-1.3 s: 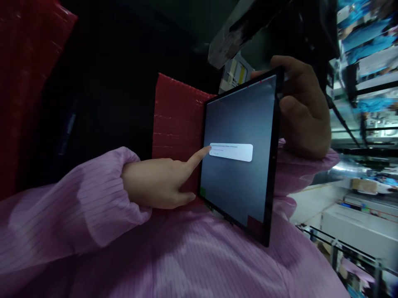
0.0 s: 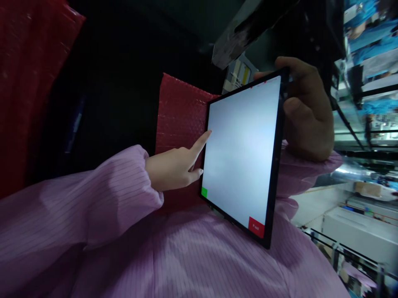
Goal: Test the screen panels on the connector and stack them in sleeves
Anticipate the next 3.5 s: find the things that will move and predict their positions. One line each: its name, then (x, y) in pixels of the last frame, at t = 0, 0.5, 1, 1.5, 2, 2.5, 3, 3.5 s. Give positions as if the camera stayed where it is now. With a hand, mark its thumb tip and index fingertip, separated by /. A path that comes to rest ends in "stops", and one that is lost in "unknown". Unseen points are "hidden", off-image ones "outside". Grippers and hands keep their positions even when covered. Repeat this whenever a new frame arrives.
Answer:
tablet screen panel: (241, 156) (241, 158) (255, 149) (209, 129) (209, 136) (207, 125) (213, 129) (219, 130)
left hand: (201, 171)/(206, 132) (201, 176)/(200, 137) (204, 119)/(205, 109) (139, 66)/(207, 95) (146, 79)/(208, 94) (128, 66)/(204, 88) (141, 76)/(214, 106) (146, 77)/(218, 101)
right hand: (284, 104)/(279, 63) (279, 106)/(284, 62) (324, 120)/outside (330, 80)/(359, 17) (200, 149)/(215, 101) (225, 181)/(228, 147) unknown

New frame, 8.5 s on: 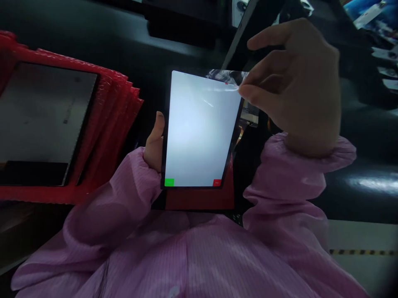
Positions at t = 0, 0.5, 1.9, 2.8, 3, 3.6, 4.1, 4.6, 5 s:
tablet screen panel: (200, 131) (195, 126) (195, 128) (189, 125) (191, 125) (214, 154) (205, 164) (206, 156) (206, 156)
clear protective film: (208, 124) (220, 140) hidden hidden hidden hidden hidden hidden hidden
left hand: (159, 111)/(194, 112) (153, 110)/(178, 107) (150, 108)/(187, 107) (139, 107)/(183, 103) (144, 109)/(183, 108) (153, 110)/(169, 104) (190, 169)/(209, 126) (193, 167)/(213, 129) (193, 168)/(212, 129)
right hand: (244, 91)/(247, 54) (266, 106)/(271, 111) (211, 116)/(213, 78) (223, 101)/(223, 79) (220, 106)/(208, 83) (228, 135)/(214, 98) (202, 143)/(194, 95) (253, 100)/(239, 99) (238, 106)/(228, 106)

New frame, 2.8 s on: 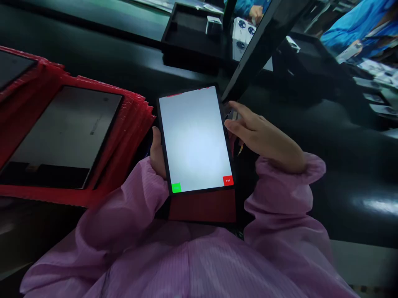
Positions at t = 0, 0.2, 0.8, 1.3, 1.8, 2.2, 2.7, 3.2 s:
tablet screen panel: (195, 140) (198, 140) (218, 166) (210, 174) (211, 167) (212, 167) (209, 168) (205, 166)
left hand: (156, 124)/(191, 121) (159, 125)/(191, 124) (167, 126)/(179, 121) (197, 178)/(215, 143) (199, 176)/(217, 145) (200, 178)/(217, 145) (199, 175)/(217, 144) (198, 183)/(213, 145)
right hand: (226, 122)/(226, 103) (223, 126)/(213, 107) (230, 150)/(218, 119) (208, 156)/(203, 117) (251, 120)/(239, 118) (239, 124)/(229, 124) (235, 125)/(230, 124) (270, 170)/(265, 160)

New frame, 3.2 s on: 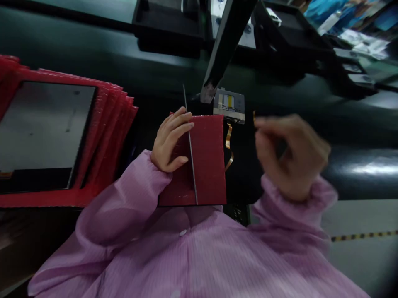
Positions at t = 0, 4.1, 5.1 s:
tablet screen panel: (190, 147) (184, 162) (196, 159)
right hand: (252, 141)/(245, 131) (214, 187)/(210, 171) (218, 169)/(216, 168)

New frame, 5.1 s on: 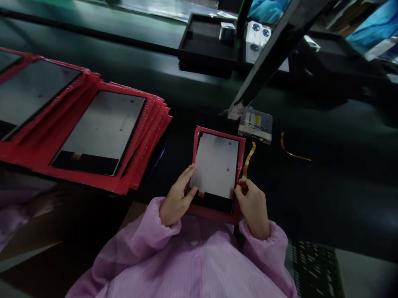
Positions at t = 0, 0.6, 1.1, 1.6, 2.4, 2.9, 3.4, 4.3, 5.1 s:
tablet screen panel: (215, 171) (213, 174) hidden hidden (100, 132) stops
red bubble sleeve: (215, 175) (212, 181) hidden hidden (98, 139) stops
tablet screen panel: (31, 93) (31, 93) (31, 93) (31, 93) (31, 93) (31, 93) (27, 95) outside (194, 177)
red bubble sleeve: (32, 99) (32, 99) (32, 99) (32, 99) (32, 99) (32, 99) (27, 104) outside (188, 192)
left hand: (196, 186)/(198, 169) (205, 183)/(201, 164) unknown
right hand: (238, 186)/(235, 184) (236, 185)/(235, 184) (249, 183)/(249, 178) (252, 180)/(251, 178) (250, 181)/(249, 179) (249, 180)/(247, 178) (248, 181)/(248, 178) (248, 181)/(247, 179) (243, 183)/(207, 190)

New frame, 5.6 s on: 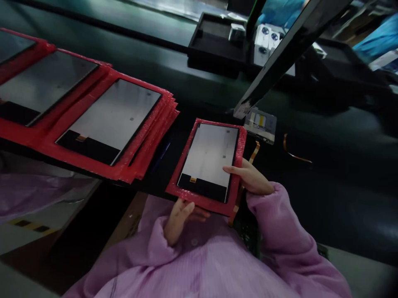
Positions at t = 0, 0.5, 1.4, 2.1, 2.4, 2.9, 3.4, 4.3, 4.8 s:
blue pen: (162, 156) (168, 148) (226, 225) (226, 225) (227, 226) (228, 227) (224, 229) (221, 183) (235, 182)
left hand: (196, 204)/(200, 200) (163, 167)/(160, 158) (202, 217)/(199, 224) (204, 220)/(206, 227) (205, 222)/(207, 228) (205, 224)/(207, 228) (210, 236)/(208, 222) (171, 183)/(181, 177) (171, 185)/(181, 181)
right hand: (222, 166)/(220, 156) (237, 169)/(236, 158) (200, 212)/(187, 195) (198, 216)/(185, 197) (197, 219)/(186, 198) (200, 221)/(188, 198) (200, 228)/(183, 211) (206, 175)/(208, 179) (218, 174)/(220, 180)

